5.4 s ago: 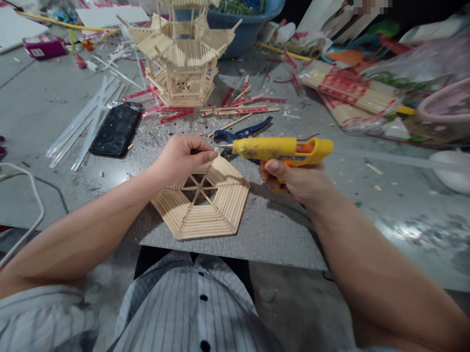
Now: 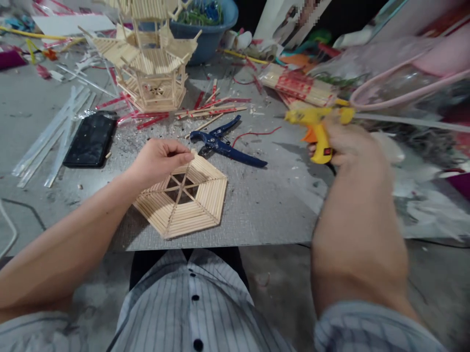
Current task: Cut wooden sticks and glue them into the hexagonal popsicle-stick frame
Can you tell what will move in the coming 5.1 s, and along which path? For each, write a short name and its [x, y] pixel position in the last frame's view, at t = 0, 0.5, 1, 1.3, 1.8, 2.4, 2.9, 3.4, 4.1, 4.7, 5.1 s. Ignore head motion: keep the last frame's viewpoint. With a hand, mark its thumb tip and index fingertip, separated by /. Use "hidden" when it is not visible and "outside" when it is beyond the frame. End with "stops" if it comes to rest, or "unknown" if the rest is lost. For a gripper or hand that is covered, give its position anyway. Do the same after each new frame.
yellow hot glue gun: [317, 124] [302, 145] [298, 151] stops
short wooden stick piece: [192, 154] [187, 179] [192, 197] stops
left hand: [191, 157]/[190, 163] [190, 178]/[185, 181] [189, 199]/[187, 202] [188, 200]/[186, 204] stops
right hand: [319, 111]/[313, 127] [309, 130]/[322, 142] unknown

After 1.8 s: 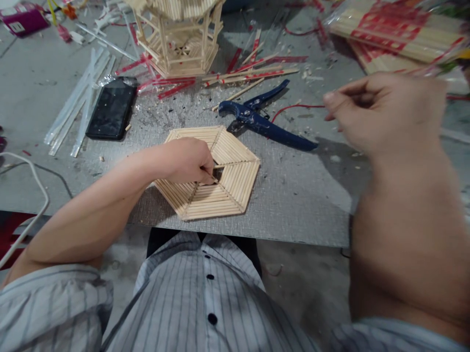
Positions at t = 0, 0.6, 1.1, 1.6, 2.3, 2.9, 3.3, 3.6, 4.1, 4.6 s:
left hand: [208, 181]/[204, 185] [206, 182]/[205, 185] [206, 181]/[205, 185] [206, 181]/[203, 183] [205, 180]/[206, 184] [206, 181]/[205, 184] [206, 179]/[204, 185] [207, 180]/[204, 184] [196, 129]/[193, 134] [191, 126]/[186, 131]
right hand: [322, 96]/[320, 106] [317, 98]/[316, 108] [316, 100]/[314, 108] [282, 125]/[280, 127] [249, 153]/[245, 156] [247, 155]/[242, 157] [244, 157]/[242, 158] [244, 157]/[241, 159] [253, 146]/[250, 150] [247, 145]/[245, 148]

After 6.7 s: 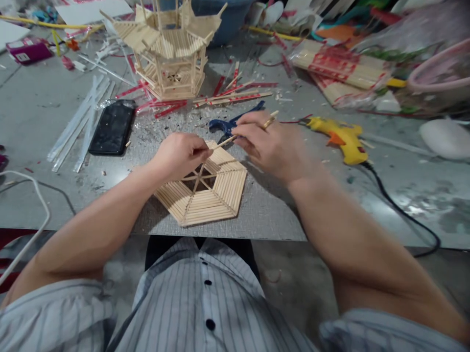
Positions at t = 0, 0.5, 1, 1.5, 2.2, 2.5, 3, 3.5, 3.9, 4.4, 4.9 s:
long wooden stick: [241, 133] [213, 71] [212, 95] [201, 103] [224, 94] [237, 98] [239, 106] [233, 148] [232, 147] [235, 154] [233, 158]
left hand: [207, 152]/[203, 160] [198, 123]/[197, 133] [188, 132]/[190, 136] [180, 132]/[182, 140] [194, 130]/[194, 139] [200, 133]/[198, 140] [208, 152]/[205, 159] [208, 178]/[204, 180] stops
right hand: [235, 138]/[230, 136] [220, 164]/[226, 160] [223, 160]/[230, 157] [225, 162]/[227, 158] [206, 188]/[202, 183] [202, 170]/[197, 168] [233, 132]/[227, 130] [226, 131]/[235, 137] [226, 135]/[235, 136] unknown

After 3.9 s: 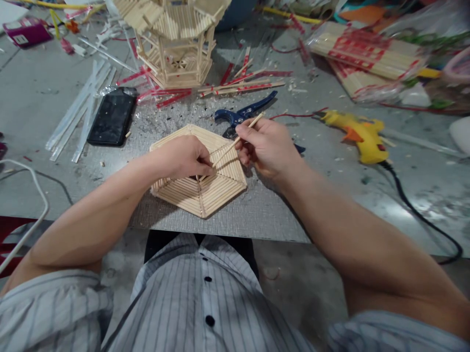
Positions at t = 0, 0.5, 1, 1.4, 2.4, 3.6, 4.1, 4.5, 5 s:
blue cutting pliers: [239, 118] [239, 118] [239, 118] [239, 118] [239, 118] [239, 118] [245, 122] [259, 92] [296, 50]
long wooden stick: [236, 141] [239, 147] [237, 152] [236, 152] [238, 150] [259, 129] [234, 81] [237, 39] [232, 28]
left hand: [209, 171]/[205, 175] [209, 174]/[204, 177] [209, 173]/[204, 177] [206, 173]/[203, 179] [206, 171]/[199, 179] [211, 149]/[205, 160] [197, 123]/[196, 133] [195, 109]/[197, 119] [194, 105]/[194, 115]

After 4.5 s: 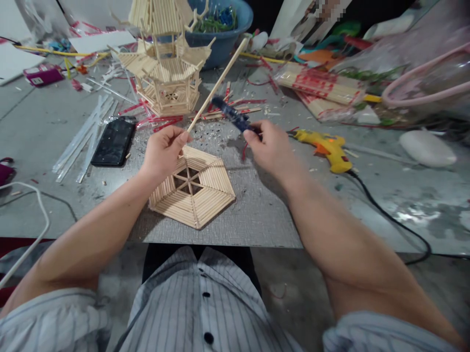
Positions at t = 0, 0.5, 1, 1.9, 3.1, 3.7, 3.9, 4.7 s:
blue cutting pliers: [239, 120] [254, 99] [270, 103] [229, 142] [216, 146] [237, 142] [236, 144] [232, 144]
long wooden stick: [216, 86] [211, 80] [221, 91] [224, 85] [233, 97] [234, 112] [232, 117] [224, 121]
left hand: [187, 134]/[189, 143] [186, 132]/[187, 140] [199, 141]/[198, 147] [196, 139]/[194, 149] [199, 142]/[198, 152] [210, 137]/[203, 145] [210, 140]/[203, 145] [207, 146]/[201, 146]
right hand: [242, 133]/[242, 131] [240, 133]/[250, 136] [243, 141]/[215, 138] [231, 159]/[227, 136] [227, 163]/[225, 154] [240, 159]/[241, 159] [235, 159]/[238, 159] [220, 154]/[236, 157]

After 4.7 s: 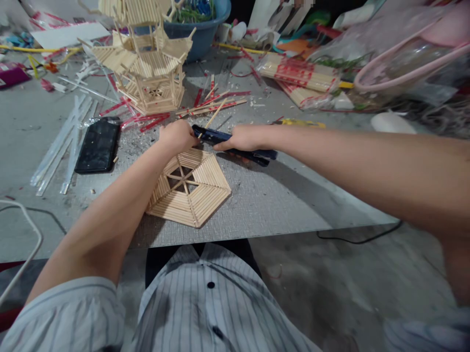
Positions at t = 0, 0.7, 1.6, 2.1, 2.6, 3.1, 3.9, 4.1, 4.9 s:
blue cutting pliers: [222, 140] [219, 137] [228, 139] [224, 139] [224, 140] [224, 140] [224, 140] [224, 140] [252, 94]
long wooden stick: [213, 117] [225, 110] stops
short wooden stick piece: hidden [196, 141] [191, 181] [194, 182] [197, 180] [197, 178] [196, 181] [193, 173] [188, 143]
left hand: [198, 144]/[191, 144] [197, 145]/[192, 146] [191, 183]/[182, 186] [194, 187]/[185, 195] [195, 185]/[191, 191] [193, 188]/[190, 195] [193, 187]/[190, 193] [193, 177]/[189, 183] [191, 152]/[187, 155]
right hand: [211, 150]/[227, 152] [206, 146]/[228, 154] [216, 151]/[234, 132] [215, 154]/[218, 135] [199, 184]/[196, 184] [203, 180]/[198, 180] [206, 173]/[200, 175] [226, 147]/[221, 147] [234, 130]/[244, 132]

